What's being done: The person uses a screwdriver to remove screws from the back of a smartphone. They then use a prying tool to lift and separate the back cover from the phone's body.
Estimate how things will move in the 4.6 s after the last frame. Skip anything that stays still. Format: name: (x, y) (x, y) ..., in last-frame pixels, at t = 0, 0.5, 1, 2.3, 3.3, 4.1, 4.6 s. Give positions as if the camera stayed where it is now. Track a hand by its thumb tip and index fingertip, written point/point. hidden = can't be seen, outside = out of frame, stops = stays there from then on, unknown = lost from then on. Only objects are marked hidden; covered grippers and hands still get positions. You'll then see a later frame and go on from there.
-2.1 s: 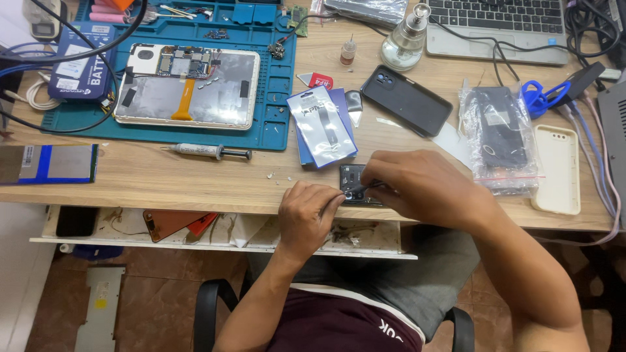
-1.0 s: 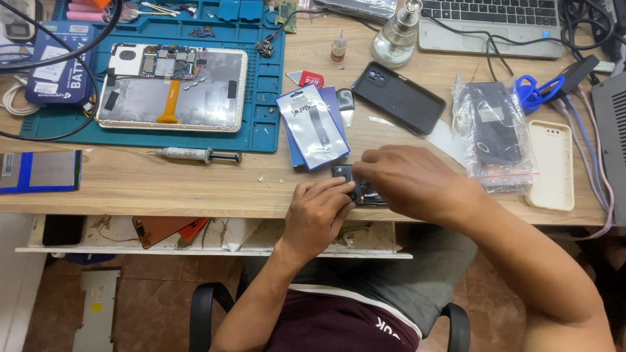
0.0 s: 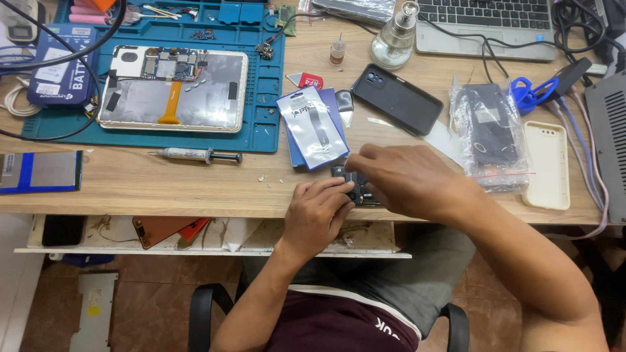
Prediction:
right hand: (374, 183)/(353, 161) (376, 184)/(357, 167) (376, 184)/(353, 163) (384, 185)/(385, 181) (384, 182)/(388, 180) (383, 184)/(388, 180) (376, 180)/(367, 176)

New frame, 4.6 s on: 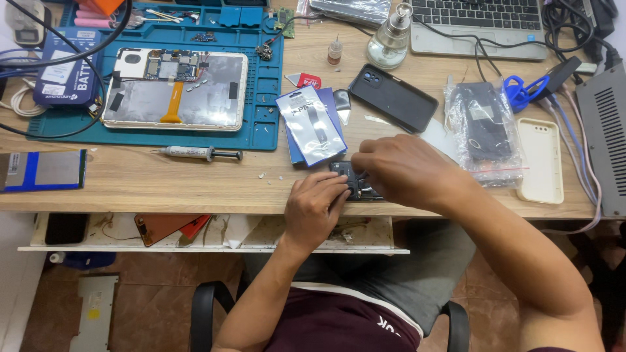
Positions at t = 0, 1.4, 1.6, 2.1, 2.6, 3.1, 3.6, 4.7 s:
precision screwdriver: (364, 177) (373, 163) (370, 165) (376, 175) (391, 192) (386, 192) (385, 192) (378, 192)
right hand: (372, 173)/(364, 170) (382, 169)/(373, 155) (377, 170)/(372, 156) (382, 183)/(379, 169) (385, 194)/(387, 190) (383, 194)/(386, 192) (382, 191)/(385, 191) (380, 192)/(381, 192)

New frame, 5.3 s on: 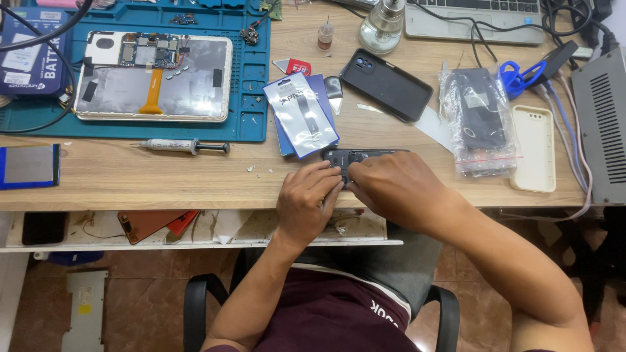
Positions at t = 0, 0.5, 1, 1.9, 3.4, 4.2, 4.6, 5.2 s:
precision screwdriver: (378, 186) (384, 187) (377, 188) hidden (356, 180) (362, 181) stops
right hand: (358, 178)/(365, 183) (372, 187)/(371, 185) (378, 189)/(373, 185) (364, 181)/(357, 181) (368, 190)/(356, 173) (375, 193)/(359, 173) (373, 185)/(364, 167) (366, 195)/(366, 171)

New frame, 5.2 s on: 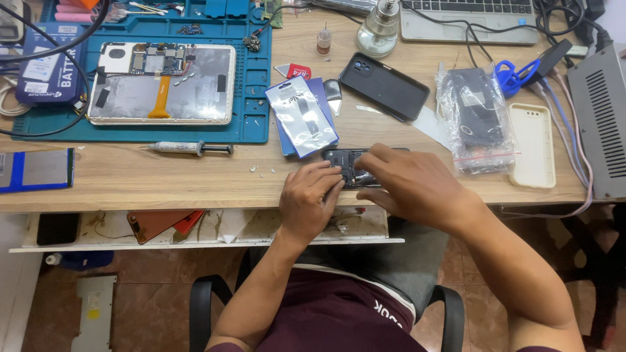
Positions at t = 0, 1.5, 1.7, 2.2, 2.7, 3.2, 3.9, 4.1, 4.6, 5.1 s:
precision screwdriver: (364, 177) (361, 178) (362, 178) (369, 182) (381, 179) (389, 174) (443, 148) (440, 150) (399, 162) (368, 176)
left hand: (343, 181)/(343, 180) (344, 181)/(343, 180) (343, 181)/(342, 180) (343, 181)/(343, 181) (343, 180)/(343, 176) (343, 178)/(342, 177) (385, 88)/(382, 85) (384, 75)/(383, 75) (327, 187)/(325, 181) (330, 192)/(327, 180)
right hand: (364, 191)/(364, 168) (366, 188)/(362, 173) (367, 186)/(363, 171) (373, 187)/(368, 175) (380, 179)/(380, 175) (384, 173)/(383, 169) (442, 147)/(449, 147) (440, 148)/(447, 148) (404, 171)/(407, 158) (360, 175)/(358, 171)

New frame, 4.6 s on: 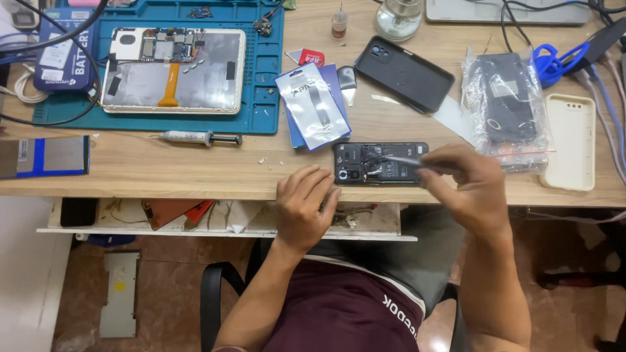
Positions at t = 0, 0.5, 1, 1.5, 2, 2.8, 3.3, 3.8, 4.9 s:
precision screwdriver: (415, 162) (379, 177) (370, 175) (394, 160) (416, 155) (398, 172) (392, 168) (374, 165) (394, 160)
left hand: (336, 186)/(334, 179) (340, 190)/(337, 178) (337, 186)/(332, 177) (342, 187)/(336, 163) (348, 185)/(346, 169) (346, 186)/(353, 170) stops
right hand: (419, 172)/(423, 159) (372, 175)/(369, 171) (362, 177)/(361, 172) (390, 162)/(387, 156) (417, 162)/(424, 152) (388, 170)/(388, 167) (385, 167)/(386, 165) (380, 171)/(376, 159) (393, 167)/(391, 157)

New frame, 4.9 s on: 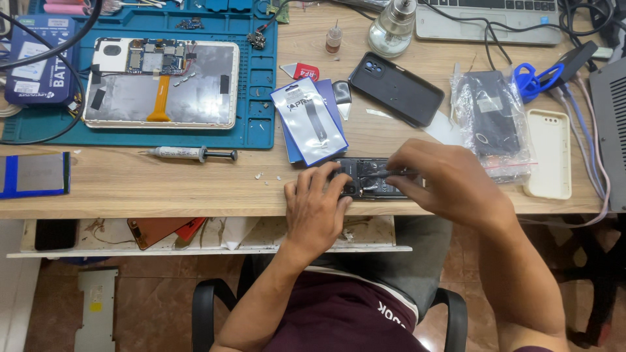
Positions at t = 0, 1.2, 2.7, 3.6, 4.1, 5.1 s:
precision screwdriver: (395, 173) (391, 160) (394, 179) (448, 149) (431, 92) (459, 108)
small black camera cover: (349, 188) (349, 188) (346, 188) (425, 156) (421, 95) (428, 94)
left hand: (348, 198)/(349, 182) (347, 198)/(348, 180) (350, 197)/(349, 177) (429, 177)/(404, 121) (317, 195)/(311, 181) (320, 193)/(316, 181)
right hand: (394, 180)/(392, 171) (393, 152)/(375, 145) (378, 186)/(377, 169) (433, 158)/(420, 136) (412, 111)/(417, 79) (449, 115)/(454, 101)

